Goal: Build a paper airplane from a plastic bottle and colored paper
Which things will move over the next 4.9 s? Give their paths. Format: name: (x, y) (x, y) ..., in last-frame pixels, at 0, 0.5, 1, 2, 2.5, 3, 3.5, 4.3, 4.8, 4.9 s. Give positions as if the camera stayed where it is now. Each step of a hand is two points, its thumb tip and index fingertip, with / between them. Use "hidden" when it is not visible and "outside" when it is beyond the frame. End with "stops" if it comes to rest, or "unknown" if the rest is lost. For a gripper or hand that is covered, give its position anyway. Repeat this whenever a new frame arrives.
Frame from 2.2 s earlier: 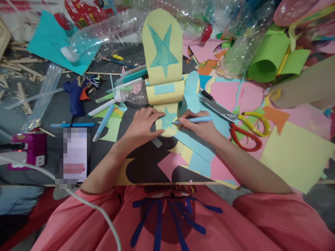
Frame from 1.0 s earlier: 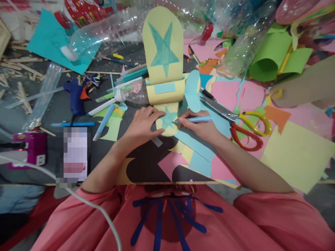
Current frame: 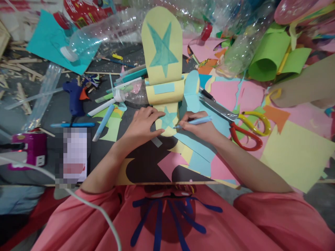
plastic bottle airplane with yellow paper wings: (164, 90) (164, 90) (164, 90) (164, 91) (165, 90) (164, 91) (165, 90) (164, 88) (161, 70) (163, 71)
light blue marker: (195, 122) (194, 120) (195, 122) (196, 120) (195, 121) (196, 119) (195, 121) (207, 120) (212, 116) (214, 118)
left hand: (162, 129)/(164, 116) (161, 129)/(164, 116) (162, 129)/(164, 116) (161, 129)/(164, 115) (162, 129)/(164, 115) (162, 129)/(164, 116) (163, 130)/(164, 116) (134, 99)/(127, 80) (146, 108)/(141, 92) (153, 113)/(149, 95)
right hand: (180, 124)/(184, 129) (179, 121)/(183, 126) (181, 124)/(185, 129) (182, 121)/(185, 127) (181, 124)/(185, 129) (181, 121)/(185, 127) (183, 125)/(185, 130) (191, 114)/(188, 125) (203, 108)/(189, 112) (201, 110)/(191, 109)

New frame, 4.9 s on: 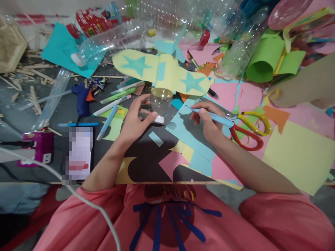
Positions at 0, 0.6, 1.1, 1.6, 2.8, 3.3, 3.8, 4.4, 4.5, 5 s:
plastic bottle airplane with yellow paper wings: (164, 74) (168, 74) (168, 74) (168, 74) (167, 94) (166, 90) stops
light blue marker: (213, 116) (196, 130) (168, 143) stops
white marker with teal end: (108, 107) hidden hidden (101, 86) (102, 67) (185, 140) (183, 134) (184, 135) (185, 134) (204, 119)
left hand: (154, 113)/(150, 96) (119, 102)/(122, 97) (131, 104)/(131, 100) (78, 93)/(74, 94) (103, 90)/(103, 79) (169, 134)/(170, 133) (171, 136)/(166, 139) (171, 136)/(169, 137) (171, 135)/(169, 137) (141, 115)/(150, 113)
right hand: (200, 109)/(190, 109) (185, 126)/(181, 122) (172, 141)/(161, 140) (175, 131)/(166, 131) (198, 103)/(196, 85) (171, 146)/(163, 126) (173, 137)/(169, 136) (173, 140)/(170, 138) (173, 139)/(170, 137) (194, 119)/(190, 120)

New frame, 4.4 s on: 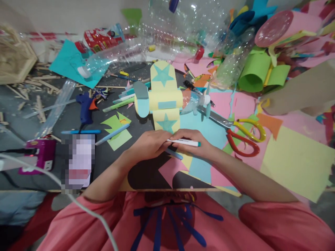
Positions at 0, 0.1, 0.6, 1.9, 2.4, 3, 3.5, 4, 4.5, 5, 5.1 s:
plastic bottle airplane with yellow paper wings: (165, 100) (165, 100) (165, 100) (172, 110) (170, 112) stops
white marker with teal end: (183, 142) (184, 142) (201, 128) (233, 111) (199, 119) (192, 122) (194, 121) (193, 122) (194, 121) (197, 118) (196, 118)
left hand: (171, 143)/(169, 143) (170, 142)/(169, 144) (142, 123)/(150, 121) (147, 119)/(146, 107) (150, 120)/(148, 107) (151, 120)/(148, 107) (151, 120)/(148, 106) (151, 120)/(148, 106) (151, 120)/(148, 106) (155, 123)/(150, 107) (155, 122)/(150, 107)
right hand: (173, 147)/(170, 145) (172, 146)/(170, 144) (192, 128)/(189, 127) (221, 105)/(213, 96) (175, 116)/(177, 116) (172, 118)/(177, 124) (173, 118)/(179, 126) (173, 119)/(178, 126) (174, 119)/(178, 125) (173, 117)/(179, 120) (173, 117)/(178, 120)

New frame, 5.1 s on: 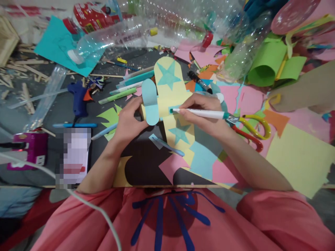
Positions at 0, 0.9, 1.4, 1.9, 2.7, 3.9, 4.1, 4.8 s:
white marker with teal end: (202, 113) (205, 114) (204, 114) (205, 114) (204, 115) (205, 113) (212, 106) (209, 113)
right hand: (177, 111)/(182, 115) (178, 112)/(185, 117) (179, 111)/(185, 117) (178, 112)/(187, 118) (177, 114)/(186, 119) (178, 111)/(187, 117) (187, 99)/(188, 108) (180, 111)/(186, 115)

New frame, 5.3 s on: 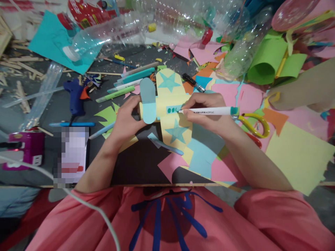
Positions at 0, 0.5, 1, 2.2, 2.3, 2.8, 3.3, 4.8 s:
white marker with teal end: (208, 111) (207, 111) (209, 110) (208, 110) (208, 110) (205, 111) (203, 112) (199, 111)
left hand: (155, 117)/(149, 101) (155, 117)/(149, 101) (156, 117)/(149, 99) (154, 116)/(149, 101) (154, 116)/(148, 101) (154, 116)/(149, 99) (155, 116)/(149, 101) (166, 121)/(164, 119)
right hand: (178, 112)/(188, 117) (179, 110)/(185, 114) (178, 110)/(188, 115) (179, 110)/(187, 115) (179, 110)/(187, 114) (178, 111)/(184, 114) stops

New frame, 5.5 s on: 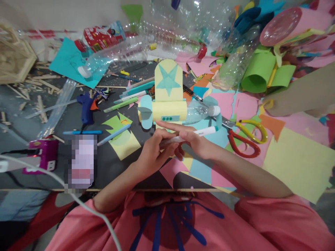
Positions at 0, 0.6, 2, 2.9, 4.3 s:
plastic bottle airplane with yellow paper wings: (170, 111) (170, 111) (171, 108) (173, 119) (166, 110)
white marker with teal end: (191, 135) (135, 129) (128, 120) stops
teal marker: (140, 88) (140, 88) (140, 91) (211, 128) (213, 118)
left hand: (177, 145)/(172, 144) (120, 130)/(123, 132) (132, 100)/(129, 95) (181, 141)/(186, 136) (144, 112)/(144, 105)
right hand: (174, 132)/(151, 125) (169, 141)/(173, 142) (197, 116)/(183, 104) (186, 129)/(167, 126) (193, 113)/(183, 114)

